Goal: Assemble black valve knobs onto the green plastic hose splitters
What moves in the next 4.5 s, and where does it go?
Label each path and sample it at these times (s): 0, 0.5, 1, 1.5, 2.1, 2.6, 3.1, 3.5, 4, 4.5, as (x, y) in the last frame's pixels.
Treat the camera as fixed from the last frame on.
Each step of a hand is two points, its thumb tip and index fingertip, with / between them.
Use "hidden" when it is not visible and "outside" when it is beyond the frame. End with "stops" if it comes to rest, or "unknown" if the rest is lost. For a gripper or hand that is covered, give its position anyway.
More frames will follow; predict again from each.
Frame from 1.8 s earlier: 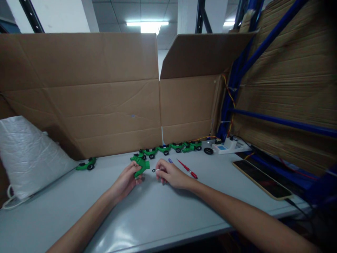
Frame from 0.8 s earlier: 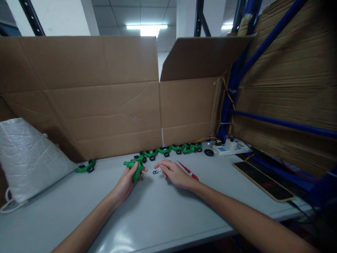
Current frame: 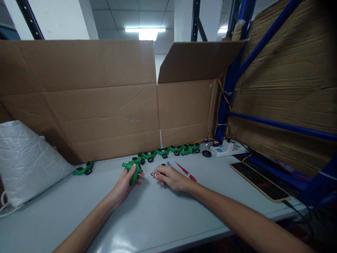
green plastic hose splitter: (135, 171) (135, 170) (136, 169) (142, 172) (143, 178) (141, 175) (141, 175) (142, 176) stops
left hand: (137, 164)/(139, 170) (138, 166)/(140, 169) (142, 171)/(140, 166) (145, 175)/(142, 169) (147, 182)/(146, 173) (147, 177)/(147, 171) (147, 178)/(148, 172) (147, 179)/(148, 175) stops
right hand: (156, 177)/(154, 179) (156, 177)/(155, 179) (156, 176)/(155, 178) (155, 170)/(152, 173) (157, 168)/(163, 175) (155, 173)/(160, 177) (156, 170)/(156, 173) stops

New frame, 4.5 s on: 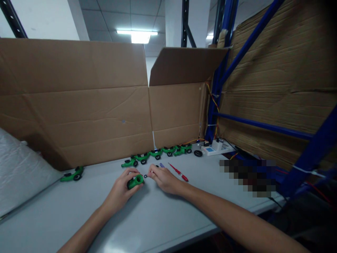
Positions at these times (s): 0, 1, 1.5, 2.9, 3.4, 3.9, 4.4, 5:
small white valve ring: hidden (151, 170) (150, 174) (148, 172) (147, 176) (150, 173) (145, 178) (143, 183)
right hand: (149, 175)/(150, 177) (152, 173)/(151, 174) (148, 177)/(150, 179) (148, 173)/(149, 175) (147, 176)/(150, 177) (146, 178)/(144, 175) (145, 183)/(143, 180) (144, 184)/(147, 185)

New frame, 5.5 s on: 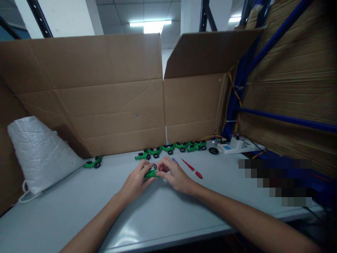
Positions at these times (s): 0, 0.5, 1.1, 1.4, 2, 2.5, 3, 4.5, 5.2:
right hand: (157, 173)/(159, 171) (156, 174)/(155, 162) (158, 172)/(156, 175) (158, 175)/(158, 176) (157, 171)/(156, 174) (161, 177)/(157, 174) (157, 177)/(156, 178) (156, 175)/(160, 177) (157, 182)/(159, 183)

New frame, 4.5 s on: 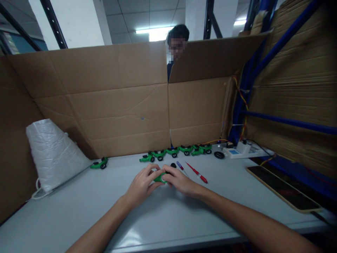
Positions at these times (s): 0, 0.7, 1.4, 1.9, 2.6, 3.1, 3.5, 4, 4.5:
green plastic hose splitter: (161, 178) (160, 178) (160, 173) (159, 174) (157, 172) (155, 173) (155, 175) (156, 177) (157, 180)
small white valve ring: hidden hidden (161, 172) (156, 169) (154, 168) (152, 168) (155, 172) (157, 175) (157, 179)
left hand: (161, 183)/(164, 172) (161, 184)/(160, 171) (158, 178)/(156, 170) (159, 176)/(159, 171) (153, 169)/(154, 169) (156, 173)/(153, 172) (159, 177)/(154, 176) (160, 182)/(158, 175) (160, 186)/(155, 177)
right hand: (161, 177)/(164, 179) (162, 184)/(164, 185) (164, 168)/(162, 175) (162, 171)/(165, 179) (161, 173)/(167, 179) (163, 177)/(158, 173) (165, 176)/(163, 178) (170, 170)/(164, 168) (170, 176)/(162, 169)

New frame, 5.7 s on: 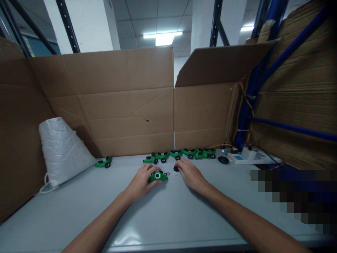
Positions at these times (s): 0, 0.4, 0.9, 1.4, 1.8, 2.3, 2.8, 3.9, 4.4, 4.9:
small white valve ring: (157, 176) (158, 178) (158, 177) (158, 177) (158, 177) (158, 168) hidden hidden hidden hidden
black valve knob: (176, 169) (175, 171) (175, 171) (175, 169) (176, 170) (171, 172) (165, 175) stops
left hand: (161, 183)/(162, 173) (162, 184)/(164, 174) (161, 184)/(164, 173) (161, 183)/(163, 172) (160, 183)/(162, 172) (158, 174)/(156, 167) (162, 181)/(161, 175) stops
right hand: (180, 169)/(176, 170) (180, 172)/(174, 171) (177, 172)/(176, 171) (177, 172)/(176, 168) (177, 173)/(177, 171) (174, 169)/(172, 169) (166, 180)/(164, 174) (166, 183)/(163, 176) (166, 178)/(171, 184) (166, 179)/(168, 180)

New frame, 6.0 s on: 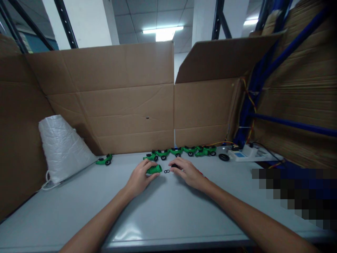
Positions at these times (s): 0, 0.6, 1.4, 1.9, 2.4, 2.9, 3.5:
green plastic hose splitter: (154, 169) (161, 176) (159, 174) (158, 175) (157, 172) stops
black valve knob: (174, 166) (169, 170) (167, 173) (166, 173) (167, 171) (167, 174) (166, 170)
left hand: (159, 174)/(159, 167) (165, 179)/(164, 174) (163, 180)/(163, 172) (163, 179)/(163, 171) (164, 178)/(160, 169) (164, 177)/(162, 171) (162, 175)/(162, 170)
right hand: (171, 169)/(170, 170) (168, 171)/(163, 168) (167, 178)/(166, 173) (167, 178)/(166, 172) (167, 178)/(168, 170) (166, 172)/(167, 174) (164, 171)/(169, 180)

